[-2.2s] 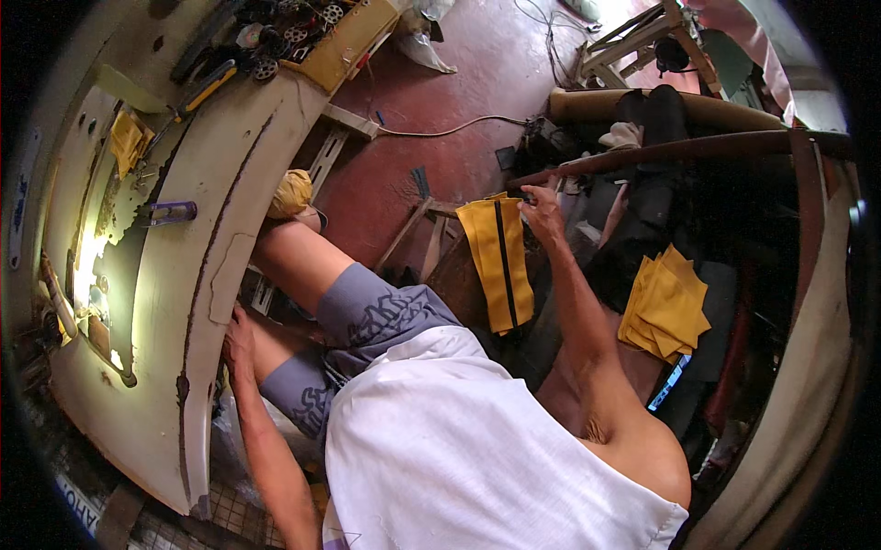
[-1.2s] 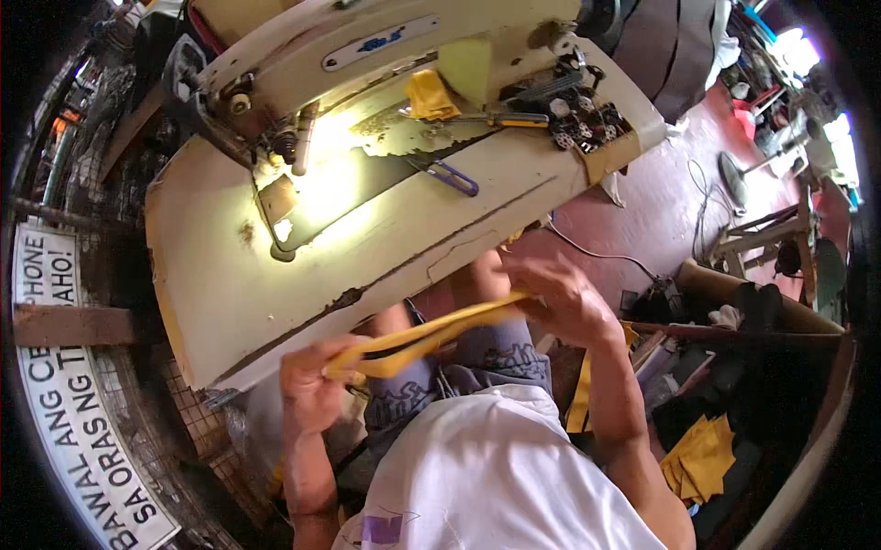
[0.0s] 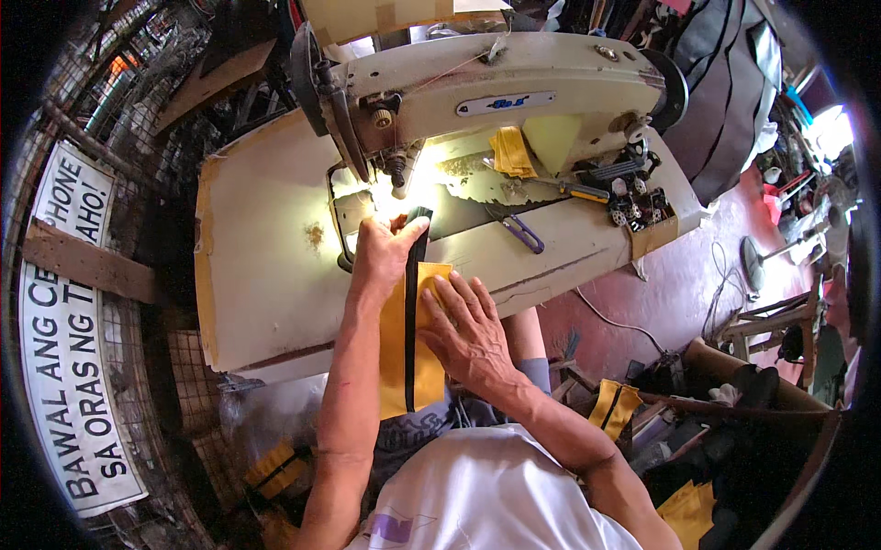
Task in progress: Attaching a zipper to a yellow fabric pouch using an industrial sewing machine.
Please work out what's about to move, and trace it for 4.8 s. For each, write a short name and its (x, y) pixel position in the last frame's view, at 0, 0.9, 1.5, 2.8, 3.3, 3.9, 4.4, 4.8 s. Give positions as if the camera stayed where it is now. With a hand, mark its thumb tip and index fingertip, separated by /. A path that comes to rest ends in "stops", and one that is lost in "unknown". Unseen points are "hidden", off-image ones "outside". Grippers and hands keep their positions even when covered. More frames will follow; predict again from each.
left hand: (427, 221)/(425, 230) (425, 219)/(422, 211) (398, 215)/(395, 206) (409, 216)/(404, 208) (405, 214)/(402, 211) (413, 220)/(418, 215) (412, 211)/(416, 215) (413, 214)/(411, 219)
right hand: (428, 333)/(431, 296) (438, 217)/(440, 214) (443, 206)/(441, 203) (460, 209)/(460, 200) (449, 255)/(435, 239) (433, 182)/(426, 173) (426, 189)/(420, 175) (428, 192)/(422, 188)

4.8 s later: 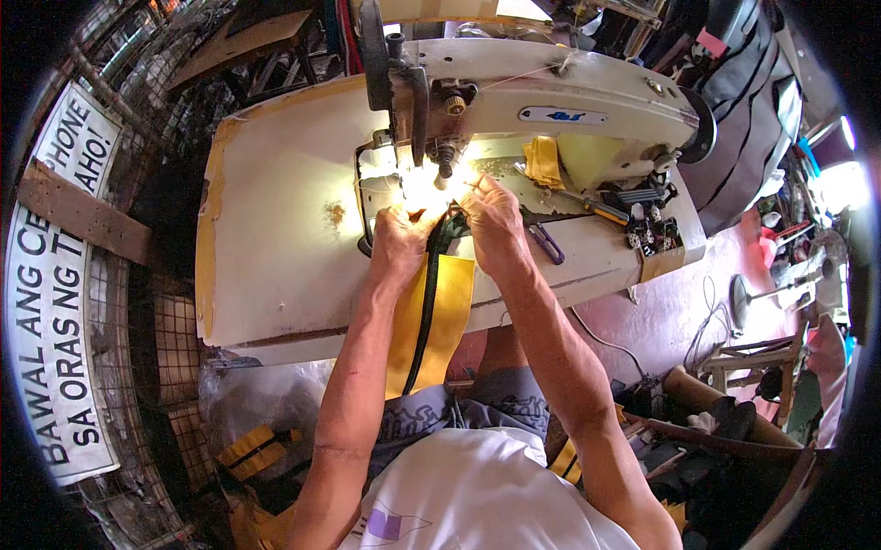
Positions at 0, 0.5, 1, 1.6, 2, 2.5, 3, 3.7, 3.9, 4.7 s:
left hand: (442, 208)/(438, 212) (442, 208)/(436, 212) (442, 208)/(439, 205) (432, 202)/(438, 199) (428, 197)/(435, 194) (426, 200)/(433, 194) (433, 209)/(437, 206) stops
right hand: (458, 188)/(453, 183) (458, 194)/(455, 195) (457, 200)/(453, 188) (448, 216)/(451, 207) (443, 208)/(443, 203) (443, 203)/(439, 200) (448, 212)/(448, 197) (444, 222)/(443, 201) (445, 225)/(442, 203) (448, 223)/(447, 211)

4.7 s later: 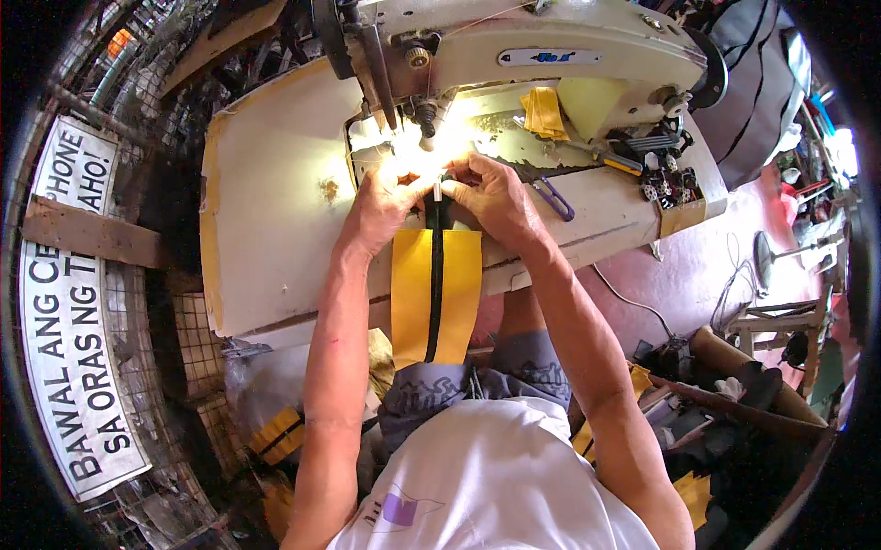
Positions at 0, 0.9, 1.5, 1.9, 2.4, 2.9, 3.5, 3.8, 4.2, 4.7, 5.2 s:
yellow fabric panel with black zipper: (436, 289) (436, 286) (440, 285) (445, 285) (438, 287) (435, 283) (446, 268) (423, 265) (271, 283) (292, 207) (287, 223)
small metal zipper slider: (438, 191) (434, 192) (433, 197) (439, 190) (437, 188) (432, 206) (426, 229) (423, 240) hidden hidden hidden
left hand: (432, 178)/(435, 172) (429, 179)/(437, 169) (428, 177)/(437, 170) (428, 176)/(434, 171) (420, 171)/(429, 167) (414, 167)/(421, 165) (421, 168)/(423, 164) (391, 178)/(391, 169) (342, 190)/(350, 174) (394, 182)/(396, 169) (400, 186)/(400, 170)
right hand: (446, 187)/(445, 174) (448, 184)/(444, 175) (449, 186)/(447, 179) (458, 182)/(470, 148) (450, 189)/(454, 177) (444, 214)/(439, 201) (455, 246)/(445, 228) (442, 298)/(429, 267) (307, 330)/(300, 285) (546, 126)/(562, 116) (563, 118)/(569, 107)

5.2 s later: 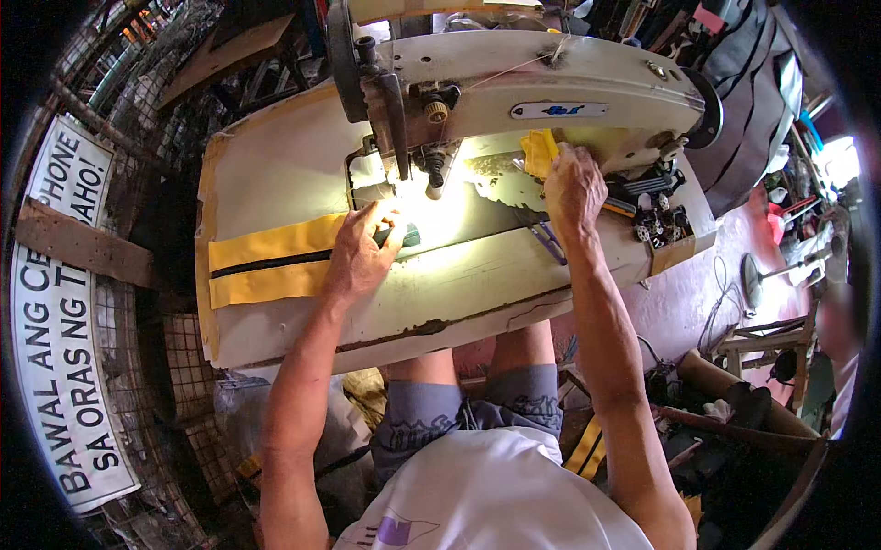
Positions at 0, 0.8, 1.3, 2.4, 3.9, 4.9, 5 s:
small yellow fabric strip: (544, 153) (456, 245) (458, 257) (458, 256) (463, 248) (471, 248) (473, 249)
left hand: (399, 227)/(398, 211) (429, 236)/(433, 230) (450, 290)/(458, 268) (446, 291)/(453, 272) (449, 269)/(446, 261) (455, 308)/(456, 276) (456, 305)/(455, 278)
right hand: (557, 159)/(564, 148) (485, 247)/(481, 238) (476, 287)/(473, 271) (478, 297)/(470, 277) (482, 293)/(468, 276) (484, 311)/(469, 279) (482, 307)/(470, 277)

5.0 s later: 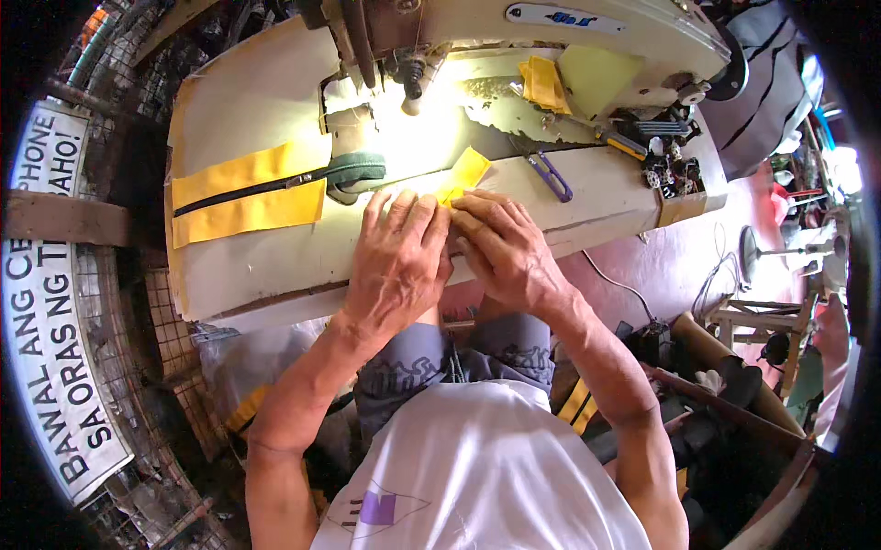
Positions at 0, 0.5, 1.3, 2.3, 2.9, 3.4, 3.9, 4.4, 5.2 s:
small yellow fabric strip: (464, 177) (453, 225) (450, 207) (444, 201) (457, 202) (454, 202) (451, 222) (452, 218) (453, 214)
left hand: (442, 241)/(442, 209) (413, 230)/(418, 217) (447, 223)/(430, 188) (440, 225)/(434, 186) (454, 226)/(440, 183) (444, 225)/(432, 187) (423, 247)/(423, 208) (431, 257)/(430, 212) (424, 259)/(427, 221)
right hand: (472, 244)/(459, 209) (509, 236)/(490, 211) (481, 227)/(476, 219) (461, 220)/(472, 209) (492, 243)/(493, 223) (466, 274)/(458, 237) (471, 283)/(467, 244) (482, 259)/(483, 229) (430, 279)/(435, 206)

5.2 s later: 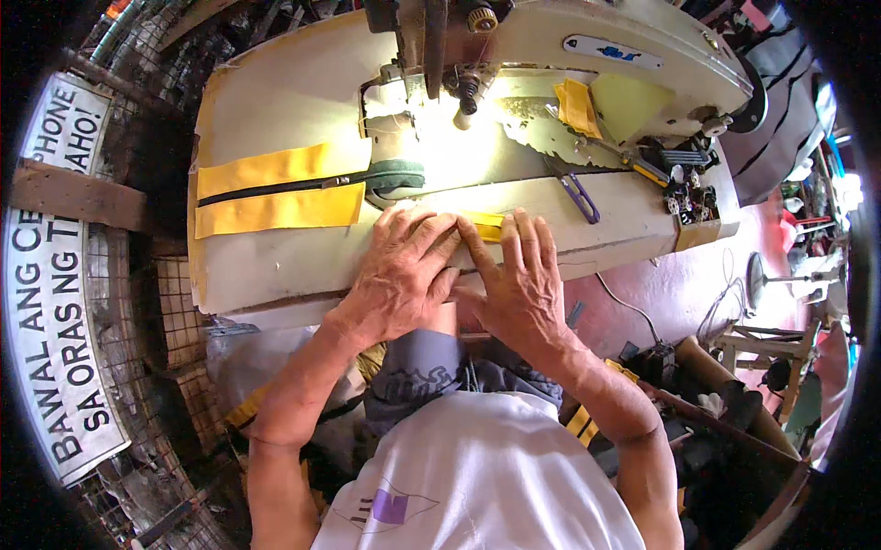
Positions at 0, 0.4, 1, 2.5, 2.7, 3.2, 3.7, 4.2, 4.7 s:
yellow fabric panel with black zipper: (286, 188) (278, 187) (311, 223) (299, 232) (298, 233) (300, 233) (308, 233) (313, 234) (313, 228)
small metal zipper slider: (336, 181) hidden hidden (354, 218) (352, 220) (355, 218) hidden hidden hidden
left hand: (455, 269)/(460, 232) (392, 185)/(399, 162) (440, 229)/(446, 206) (442, 265)/(455, 225) (436, 263)/(452, 223) (424, 246)/(453, 213) (427, 225)/(442, 198) (434, 239)/(448, 218) (435, 243)/(450, 212)

